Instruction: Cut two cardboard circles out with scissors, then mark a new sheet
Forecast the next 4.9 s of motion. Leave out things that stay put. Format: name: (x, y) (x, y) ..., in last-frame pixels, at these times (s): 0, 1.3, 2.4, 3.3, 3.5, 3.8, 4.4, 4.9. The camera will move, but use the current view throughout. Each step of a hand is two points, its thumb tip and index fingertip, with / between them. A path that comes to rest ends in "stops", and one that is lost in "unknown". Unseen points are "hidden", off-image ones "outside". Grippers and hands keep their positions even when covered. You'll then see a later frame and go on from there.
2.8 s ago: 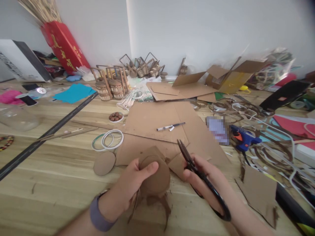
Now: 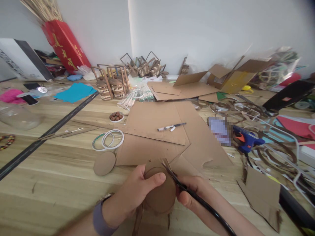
left hand: (168, 174)/(167, 175) (170, 177)/(172, 175) (167, 175)/(168, 179) (168, 177)/(170, 176) (168, 177)/(167, 177) (167, 177)/(165, 174) (169, 180)/(170, 175) (169, 181)/(171, 176)
right hand: (178, 197)/(187, 203) (179, 202)/(186, 205) (179, 206)/(182, 206) (176, 201)/(187, 206) (177, 204)/(187, 207) (185, 206)/(181, 207) (181, 203)/(187, 208) (177, 202)/(188, 206)

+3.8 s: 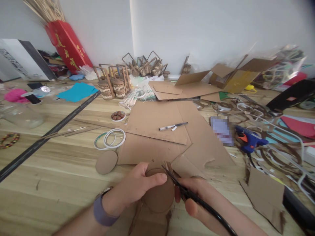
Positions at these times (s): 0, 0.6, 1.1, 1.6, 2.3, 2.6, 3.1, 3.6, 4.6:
black scissors: (194, 197) (194, 197) (194, 197) (197, 191) (196, 191) (202, 190) (215, 176) (207, 192) (206, 190)
cardboard piece with a drawn circle: (159, 189) (159, 192) (159, 193) (161, 178) (162, 180) (166, 182) (164, 180) (170, 205) (159, 173)
left hand: (169, 177)/(167, 173) (171, 179)/(172, 174) (171, 180)/(173, 175) (167, 168)/(166, 168) (168, 173)/(163, 178) (171, 174)/(167, 179) (169, 169)/(168, 171) (177, 192)/(181, 194) (165, 168)/(164, 162)
right hand: (187, 205)/(183, 207) (183, 202)/(189, 207) (179, 201)/(189, 206) (184, 188)/(189, 197) (184, 194)/(185, 199) (186, 190)/(192, 201) (191, 167)/(190, 174) (186, 185)/(187, 193) (196, 194)/(193, 201)

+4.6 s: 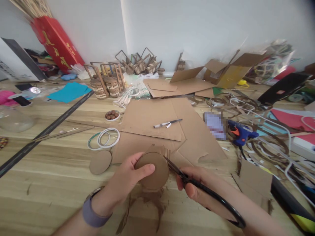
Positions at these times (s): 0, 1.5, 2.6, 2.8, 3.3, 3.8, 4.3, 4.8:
black scissors: (197, 184) (192, 188) (192, 187) (192, 187) (192, 187) (188, 184) stops
cardboard piece with a drawn circle: (152, 170) (158, 182) (158, 183) (158, 183) (157, 183) (158, 165) (153, 170) (153, 171)
left hand: (157, 165)/(158, 159) (163, 177)/(162, 176) (163, 178)/(164, 177) (164, 179)/(164, 176) (163, 179)/(165, 177) (156, 163)/(156, 166) (158, 162)/(159, 160) (158, 162)/(160, 161)
right hand: (185, 189)/(186, 195) (184, 186)/(188, 196) (181, 185)/(189, 196) (181, 186)/(188, 197) (179, 185)/(191, 196) (183, 172)/(182, 193) (182, 180)/(176, 196) (178, 176)/(169, 194)

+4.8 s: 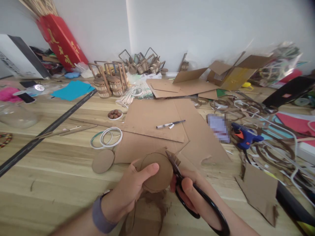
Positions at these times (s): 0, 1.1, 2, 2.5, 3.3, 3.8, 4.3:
right hand: (183, 178)/(172, 195) (186, 182)/(171, 194) (181, 180)/(177, 199) (178, 179)/(178, 198) (191, 184)/(171, 195) (189, 185)/(173, 197) (184, 182)/(175, 199)

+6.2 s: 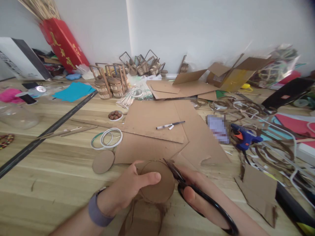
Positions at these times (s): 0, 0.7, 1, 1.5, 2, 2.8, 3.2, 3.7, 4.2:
black scissors: (192, 191) (192, 192) (192, 192) (202, 173) (196, 187) (191, 187) (184, 191) stops
cardboard piece with a drawn circle: (157, 182) (156, 183) (155, 182) (158, 181) (159, 199) (148, 160) (151, 166) (154, 172) (154, 173)
left hand: (165, 175)/(165, 170) (162, 177)/(163, 173) (162, 176)/(162, 172) (166, 172)/(166, 166) (164, 192)/(170, 184) (151, 154)/(148, 149) (156, 158)/(153, 152) (160, 164)/(153, 159) (159, 165)/(153, 160)

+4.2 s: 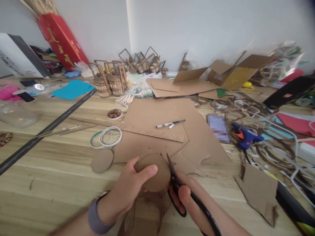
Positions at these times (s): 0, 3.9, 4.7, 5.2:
cardboard piece with a drawn circle: (154, 172) (155, 178) (156, 180) (156, 182)
left hand: (158, 164)/(152, 160) (161, 166)/(156, 164) (162, 169)/(158, 165) (160, 170)/(155, 164)
right hand: (181, 189)/(169, 194) (178, 185)/(161, 195) unknown

